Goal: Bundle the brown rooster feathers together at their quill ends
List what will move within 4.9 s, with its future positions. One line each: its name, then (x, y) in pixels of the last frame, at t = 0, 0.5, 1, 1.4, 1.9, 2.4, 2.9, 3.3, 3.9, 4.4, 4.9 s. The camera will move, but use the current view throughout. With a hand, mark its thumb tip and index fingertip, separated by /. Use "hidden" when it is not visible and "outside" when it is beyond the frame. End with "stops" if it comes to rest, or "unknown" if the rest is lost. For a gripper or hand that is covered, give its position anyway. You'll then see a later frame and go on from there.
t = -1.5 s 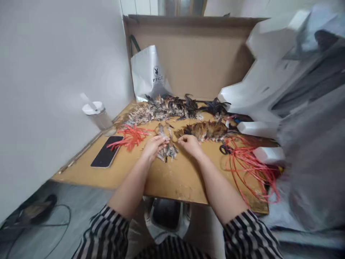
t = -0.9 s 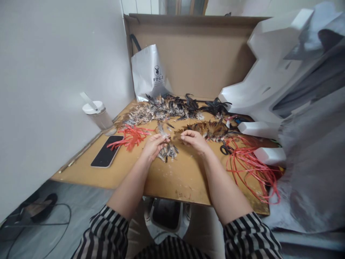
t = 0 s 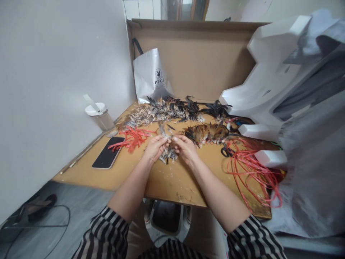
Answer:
bunch of brown rooster feathers: (163, 132) (168, 134) (173, 137) (173, 137) (165, 133) (166, 133) (165, 132) (168, 133) (160, 132) stops
left hand: (168, 139)/(169, 138) (172, 143)/(173, 144) (176, 147)/(176, 148) (176, 148)/(177, 149) (169, 140)/(170, 138) (171, 142)/(174, 139) (170, 140)/(171, 138) (171, 141)/(173, 139) (166, 137)/(166, 137) stops
right hand: (175, 139)/(174, 139) (182, 135)/(183, 140) (177, 139)/(180, 143) (176, 139)/(179, 143) (172, 142)/(172, 143) (172, 142)/(171, 145) (171, 142)/(170, 144) (172, 143)/(172, 145) (183, 149)/(183, 151) (177, 147)/(178, 149) (174, 149)/(173, 151)

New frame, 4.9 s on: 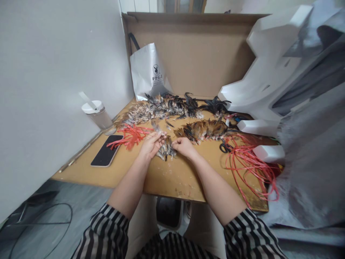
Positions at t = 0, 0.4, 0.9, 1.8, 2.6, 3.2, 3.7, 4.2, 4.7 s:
bunch of brown rooster feathers: (157, 129) (164, 131) (167, 133) (160, 129) (165, 131) (167, 133) stops
left hand: (162, 134)/(163, 133) (168, 138)/(170, 139) (170, 139)/(171, 140) (165, 135)/(165, 136) (167, 139)/(168, 139) (169, 142)/(168, 142) (169, 142)/(171, 141) stops
right hand: (172, 146)/(172, 147) (175, 137)/(175, 138) (172, 138)/(172, 137) (170, 145)/(170, 147) (173, 143)/(174, 143) (176, 140)/(177, 136) (172, 139)/(174, 135) (172, 138)/(174, 138) (172, 137)/(174, 140)

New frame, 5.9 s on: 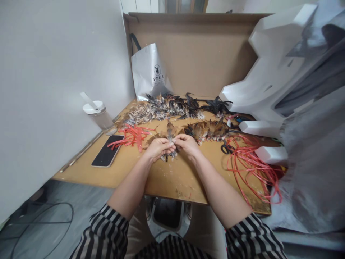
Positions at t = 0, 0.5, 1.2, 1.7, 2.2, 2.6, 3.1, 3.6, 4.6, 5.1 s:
bunch of brown rooster feathers: (170, 132) (160, 129) (162, 131) (163, 131) (166, 133) (169, 133) (169, 133) (169, 133) (165, 130) (165, 130)
left hand: (174, 145)/(174, 145) (166, 136)/(166, 137) (167, 138)/(167, 138) (168, 139)/(168, 139) (169, 141)/(170, 141) (171, 142)/(172, 142) (171, 143)/(172, 143) (172, 142)/(172, 143) (168, 138)/(168, 139) (168, 139)/(168, 139)
right hand: (172, 140)/(175, 141) (173, 145)/(176, 148) (175, 142)/(176, 143) (172, 145)/(175, 147) (177, 138)/(178, 140) (174, 136)/(175, 138) (173, 137)/(173, 137) (172, 137)/(173, 140) (170, 146)/(175, 149) (176, 141)/(177, 142)

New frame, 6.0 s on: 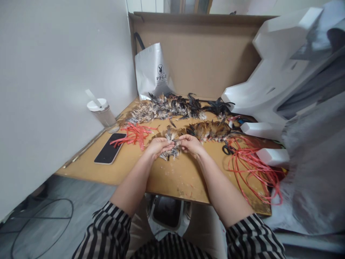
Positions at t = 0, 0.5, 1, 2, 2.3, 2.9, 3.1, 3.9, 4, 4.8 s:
bunch of brown rooster feathers: (170, 135) (171, 135) (171, 135) (173, 133) (173, 133) (169, 131) (170, 129) (163, 126) (163, 125) (172, 132)
left hand: (172, 142)/(171, 143) (173, 143)/(172, 143) (173, 143)/(172, 143) (174, 142)/(177, 141) (174, 142)/(176, 141) (172, 139)/(172, 140) (171, 139)/(171, 140) (165, 134)/(165, 135) (164, 133)/(163, 133) (173, 140)/(174, 139)
right hand: (178, 143)/(180, 139) (175, 147)/(179, 144) (184, 141)/(183, 137) (179, 137)/(179, 140) (176, 137)/(176, 140) (180, 136)/(180, 137) (181, 135)/(184, 137) (179, 141)/(179, 142) (178, 140)/(178, 143) (178, 135)/(179, 137)

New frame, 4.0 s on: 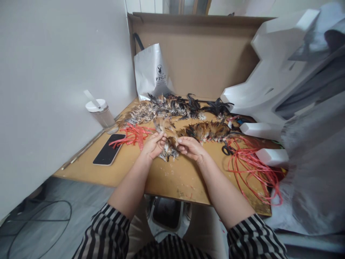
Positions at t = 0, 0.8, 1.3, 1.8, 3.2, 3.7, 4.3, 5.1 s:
bunch of brown rooster feathers: (162, 126) (171, 132) (171, 132) (172, 131) (171, 130) (159, 126) (156, 130) (165, 131)
left hand: (164, 134)/(163, 134) (173, 140)/(174, 140) (173, 139)/(173, 140) (176, 142)/(175, 143) (175, 141)/(176, 141) (165, 134)/(166, 133) (163, 138)/(164, 137) (169, 143)/(170, 142)
right hand: (178, 141)/(178, 144) (178, 136)/(178, 138) (175, 136)/(176, 140) (176, 137)/(177, 139) (175, 142)/(174, 140) (187, 138)/(186, 140) (187, 145)/(186, 147) (172, 138)/(171, 139)

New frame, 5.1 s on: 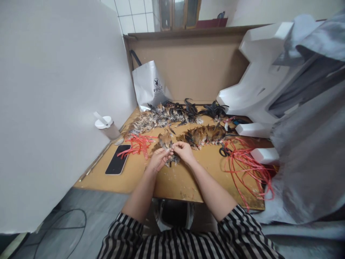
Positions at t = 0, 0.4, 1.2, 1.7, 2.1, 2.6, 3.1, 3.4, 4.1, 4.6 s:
right hand: (172, 147)/(172, 148) (176, 147)/(174, 149) (174, 149)/(176, 149) (178, 146)/(178, 148) (179, 153)/(181, 153) (179, 150)/(179, 150) (179, 144)/(180, 145) (178, 145)/(179, 145) (176, 147)/(178, 149) (175, 149)/(176, 150)

